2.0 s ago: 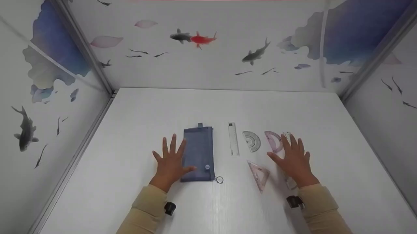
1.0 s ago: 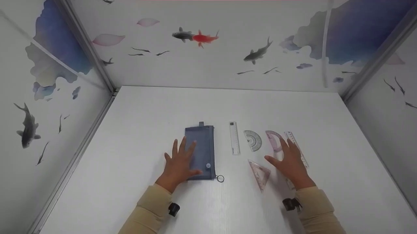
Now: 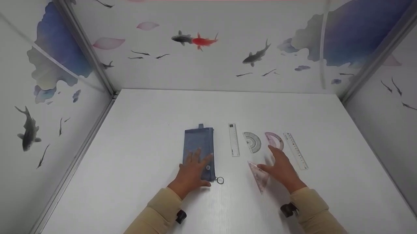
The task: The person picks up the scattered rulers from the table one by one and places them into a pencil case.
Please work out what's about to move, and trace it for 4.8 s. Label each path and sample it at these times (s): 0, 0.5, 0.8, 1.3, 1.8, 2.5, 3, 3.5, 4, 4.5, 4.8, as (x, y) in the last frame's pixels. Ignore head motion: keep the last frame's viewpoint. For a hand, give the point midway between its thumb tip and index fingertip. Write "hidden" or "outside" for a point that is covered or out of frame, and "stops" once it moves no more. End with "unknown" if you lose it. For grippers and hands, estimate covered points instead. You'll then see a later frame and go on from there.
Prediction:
right hand: (266, 156) (264, 158) (264, 158) (263, 160) (263, 161) (263, 164) (265, 167) (265, 171) (262, 173) stops

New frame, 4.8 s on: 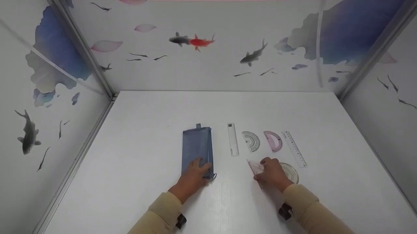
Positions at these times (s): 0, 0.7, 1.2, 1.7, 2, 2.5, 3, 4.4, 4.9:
pink triangle ruler: (255, 170) (255, 169) (254, 168) (251, 165) (249, 164) (243, 164) (235, 161) (219, 154) (216, 152)
right hand: (260, 171) (260, 170) (258, 164) (256, 159) (254, 157) (248, 154) (240, 151) (225, 146) (219, 146)

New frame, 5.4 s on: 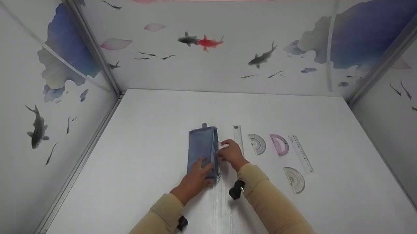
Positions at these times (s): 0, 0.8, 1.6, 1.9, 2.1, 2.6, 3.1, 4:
right hand: (223, 149) (221, 149) (224, 147) (225, 146) (227, 146) (232, 146) (240, 146) (252, 149)

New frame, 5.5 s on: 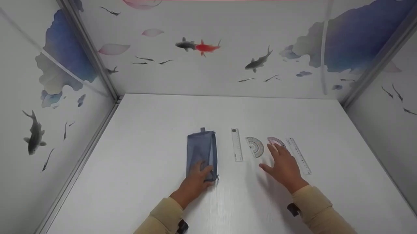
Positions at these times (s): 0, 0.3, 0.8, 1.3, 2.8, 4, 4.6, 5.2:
right hand: (267, 155) (271, 156) (276, 159) (281, 163) (291, 171) (293, 174) stops

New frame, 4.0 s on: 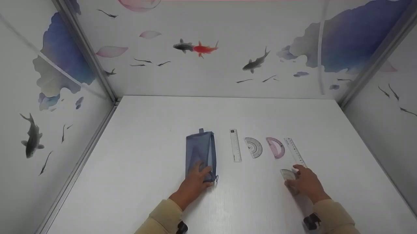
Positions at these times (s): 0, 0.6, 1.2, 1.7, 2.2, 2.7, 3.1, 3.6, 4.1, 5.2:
clear yellowish protractor: (289, 177) (289, 178) (288, 177) (288, 177) (288, 176) (287, 175) (287, 175) (285, 172) (280, 169) (269, 158)
right hand: (292, 174) (292, 176) (291, 176) (291, 176) (290, 175) (290, 174) (290, 173) (287, 169) (283, 164) (270, 153)

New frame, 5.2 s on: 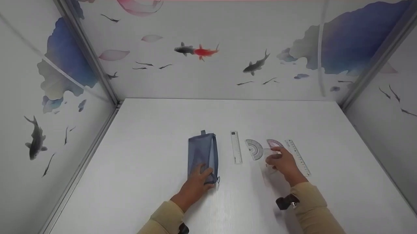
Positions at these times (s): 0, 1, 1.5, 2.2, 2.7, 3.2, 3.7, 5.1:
clear yellowish protractor: (270, 160) (252, 156) (243, 157) (232, 156) (225, 156) (221, 155) (217, 157) hidden
right hand: (270, 154) (252, 151) (243, 150) (232, 151) (226, 151) (223, 150) stops

